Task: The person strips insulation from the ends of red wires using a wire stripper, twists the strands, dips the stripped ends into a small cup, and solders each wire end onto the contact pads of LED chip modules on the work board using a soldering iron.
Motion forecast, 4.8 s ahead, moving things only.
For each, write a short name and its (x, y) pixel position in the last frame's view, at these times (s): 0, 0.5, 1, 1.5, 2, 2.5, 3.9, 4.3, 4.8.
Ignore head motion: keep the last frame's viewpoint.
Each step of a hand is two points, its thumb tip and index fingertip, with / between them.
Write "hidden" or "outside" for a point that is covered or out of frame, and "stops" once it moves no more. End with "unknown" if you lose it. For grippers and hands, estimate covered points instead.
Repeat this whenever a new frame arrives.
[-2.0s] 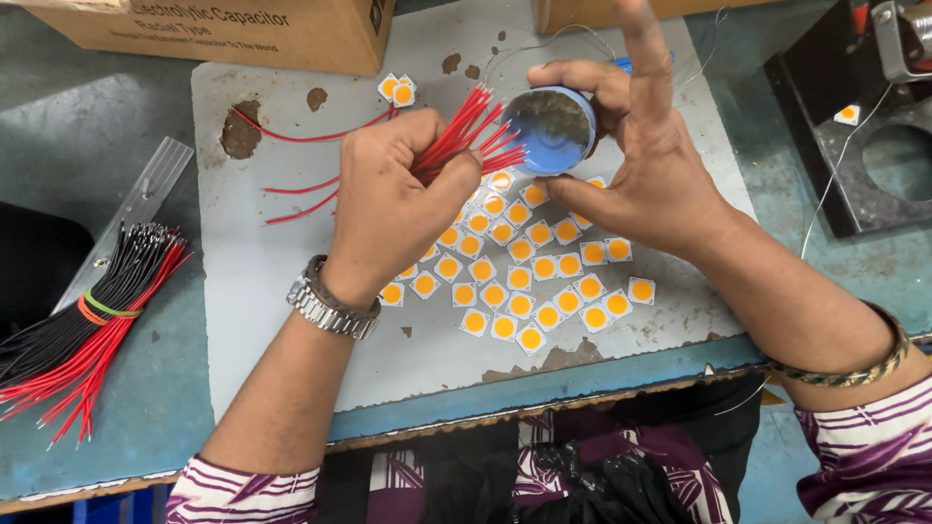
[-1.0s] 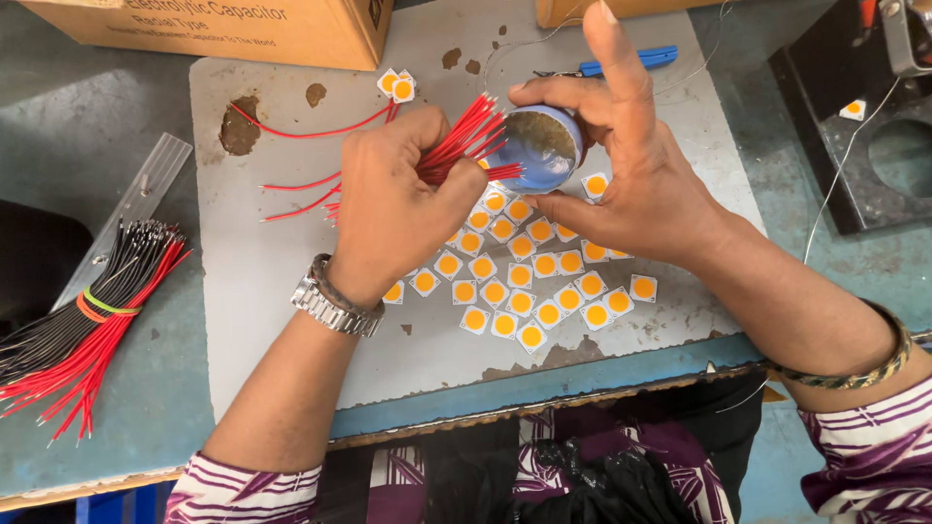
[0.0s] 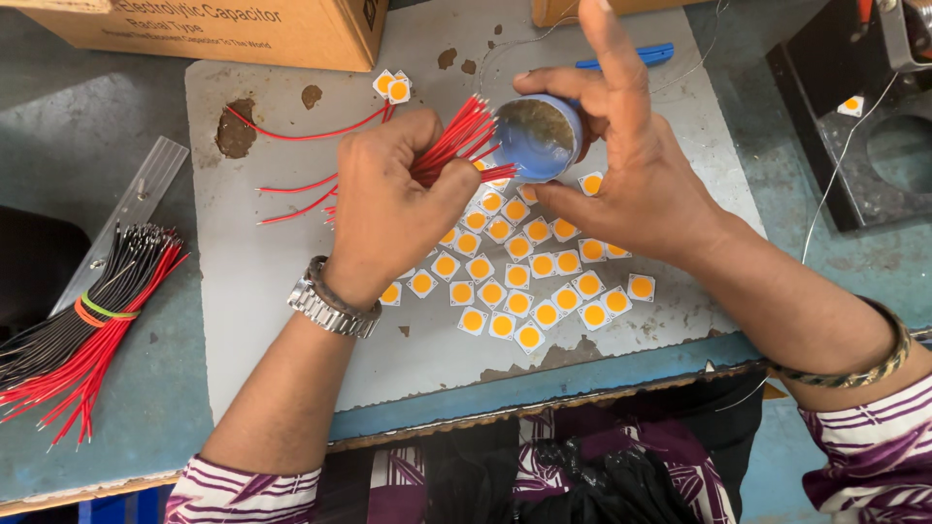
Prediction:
bunch of loose red wires: (425, 164) (426, 168) (425, 170) (425, 169) (426, 168) (421, 166) (380, 163) (371, 157) (389, 150)
small blue cup of flux: (536, 138) (529, 149) (529, 149) (533, 142) (526, 153) (534, 142) (544, 121) (541, 127) (540, 128)
left hand: (453, 161)/(417, 172) (455, 166)/(423, 178) (457, 165)/(423, 178) (452, 165)/(420, 177) (459, 167)/(429, 177) (450, 164)/(414, 175) (434, 168)/(425, 165) (437, 168)/(444, 153) (430, 149)/(403, 161)
right hand: (527, 192)/outside (526, 202)/(583, 9) (521, 202)/(580, 15) (524, 194)/outside (521, 204)/(576, 22) (525, 193)/outside (532, 178)/(626, 4) (531, 184)/(624, 10) (529, 183)/(618, 0)

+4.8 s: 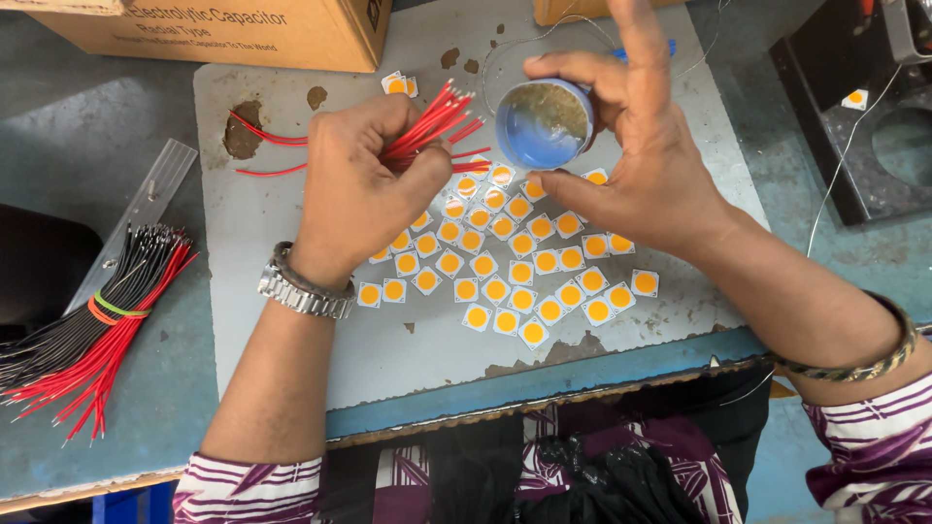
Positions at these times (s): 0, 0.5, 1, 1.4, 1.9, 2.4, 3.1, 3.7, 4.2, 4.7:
bunch of loose red wires: (393, 148) (413, 160) (416, 160) (418, 159) (415, 148) (419, 153) (414, 142) (415, 145) (413, 148) (440, 162)
small blue cup of flux: (543, 125) (536, 137) (533, 142) (543, 126) (543, 127) (544, 127) (521, 172) (510, 198) (532, 151) (539, 144)
left hand: (434, 148)/(407, 159) (451, 160)/(426, 165) (465, 153)/(427, 170) (463, 154)/(425, 170) (465, 127)/(422, 157) (455, 140)/(414, 166) (461, 125)/(438, 155) (469, 127)/(460, 148) (466, 132)/(453, 153) (481, 153)/(453, 175)
right hand: (532, 180)/outside (532, 190)/outside (529, 195)/(595, 2) (532, 182)/(609, 10) (532, 181)/(612, 2) (536, 181)/(616, 8) (526, 228)/(519, 59) (524, 249)/(507, 79) (533, 201)/(591, 0) (535, 197)/outside

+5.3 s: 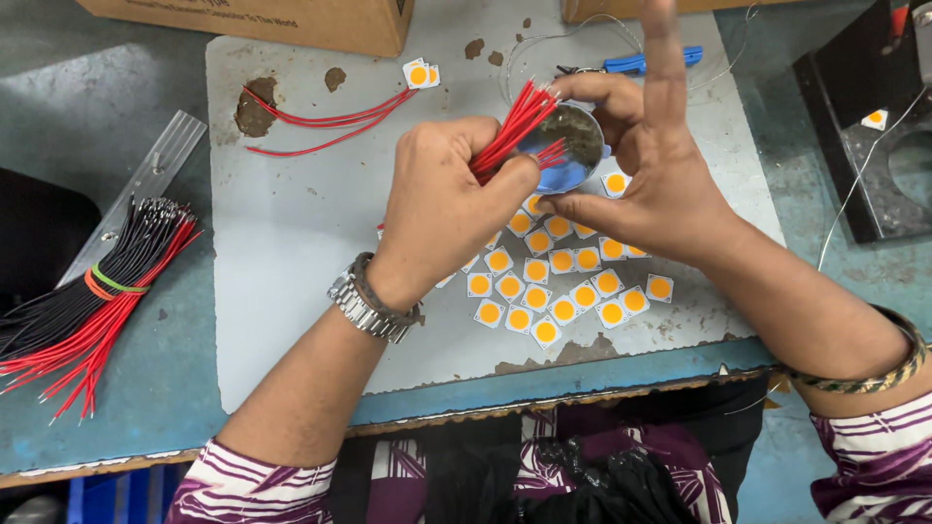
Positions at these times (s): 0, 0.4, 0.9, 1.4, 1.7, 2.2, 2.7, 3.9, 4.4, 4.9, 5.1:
bunch of loose red wires: (479, 163) (489, 165) (491, 163) (495, 168) (504, 170) (514, 176) (505, 171) (499, 165) (482, 164) (319, 138) (263, 273)
small blue cup of flux: (562, 148) (555, 156) (550, 158) (555, 162) (559, 170) (560, 171) (558, 161) (544, 166) (566, 132) (679, 62) (732, 128)
left hand: (519, 161)/(481, 187) (531, 162)/(490, 188) (532, 156)/(497, 183) (538, 163)/(520, 192) (550, 167)/(532, 193) (562, 172)/(551, 193) (555, 165)/(538, 192) (541, 162)/(522, 188) (529, 163)/(522, 174) (383, 105)/(349, 130) (331, 247)/(320, 247)
right hand: (545, 206)/outside (550, 204)/outside (548, 204)/outside (543, 217)/(643, 7) (542, 218)/(645, 15) (547, 211)/(646, 16) (550, 205)/(653, 13) (547, 207)/(645, 12) (548, 189)/outside (638, 92)/outside (702, 150)/outside

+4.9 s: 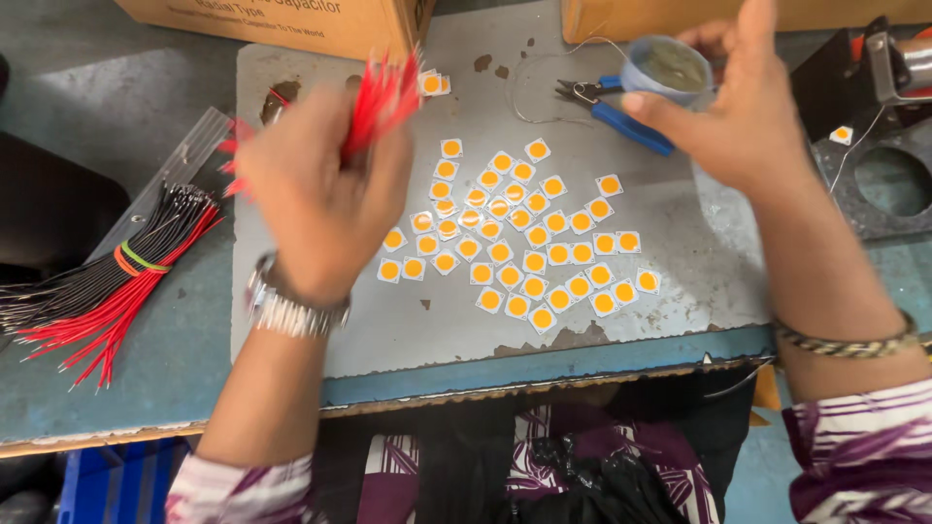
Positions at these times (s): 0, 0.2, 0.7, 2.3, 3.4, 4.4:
bunch of loose red wires: (338, 134) (275, 262) (310, 278) (324, 276) (361, 342) (402, 379)
small blue cup of flux: (666, 76) (714, 138) (714, 156) stops
white and orange LED chip: hidden hidden hidden hidden (458, 311) (477, 335)
left hand: (397, 107)/(366, 128) (340, 241)/(330, 240) (378, 256)/(361, 266) (383, 257)/(376, 250) (432, 360)/(413, 346) (456, 400)/(452, 384)
right hand: (632, 108)/(708, 25) (691, 164)/(762, 24) (825, 263)/outside (711, 255)/(716, 172) (512, 321)/(483, 298) (501, 345)/(495, 325)

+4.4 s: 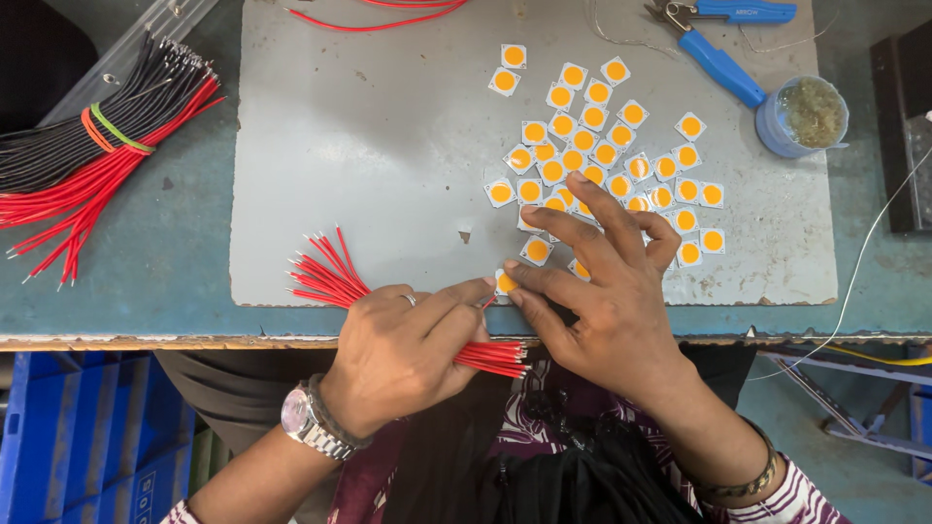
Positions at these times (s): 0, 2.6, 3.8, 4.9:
bunch of loose red wires: (408, 317) (432, 287) (443, 303) (442, 304)
left hand: (460, 344)/(461, 328) (499, 307)/(503, 265) (500, 306)/(491, 311) (500, 304)/(492, 308)

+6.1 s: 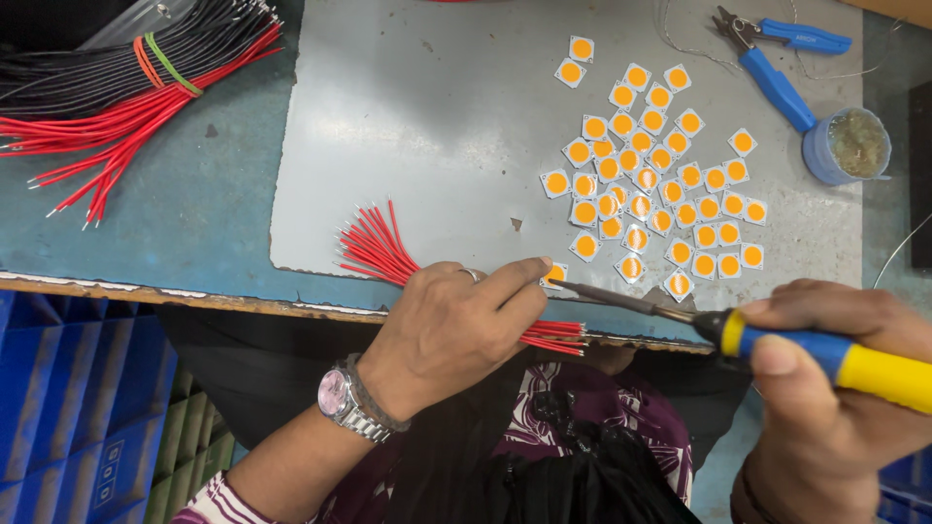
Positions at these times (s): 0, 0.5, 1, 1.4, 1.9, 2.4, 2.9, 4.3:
bunch of loose red wires: (459, 298) (426, 267) (381, 228) (413, 232) (441, 232) (433, 245) (423, 273) (458, 287)
yellow and blue soldering iron: (779, 345) (763, 263) (638, 204) (621, 207) (652, 203) (632, 215) (577, 236) (771, 358)
white and orange LED chip: (553, 275) (532, 227) (481, 155) (479, 139) (521, 160) (536, 188) (528, 228) (543, 217)
white and orange LED chip: (585, 246) (585, 246) (567, 256) (569, 261) (578, 263) (563, 264) (540, 275) (562, 278)
left hand: (513, 308)/(511, 304) (483, 284)/(492, 261) (463, 214)/(453, 202) (490, 237)/(490, 218) (514, 263)/(520, 241) (502, 291)/(505, 261) (490, 308)/(496, 290) (518, 319)/(517, 303)
right hand: (764, 345)/(777, 316) (714, 286)/(739, 261) (579, 265)/(605, 224) (568, 262)/(594, 217) (591, 259)/(635, 210) (570, 271)/(611, 219) (545, 289)/(560, 246) (755, 354)/(773, 345)

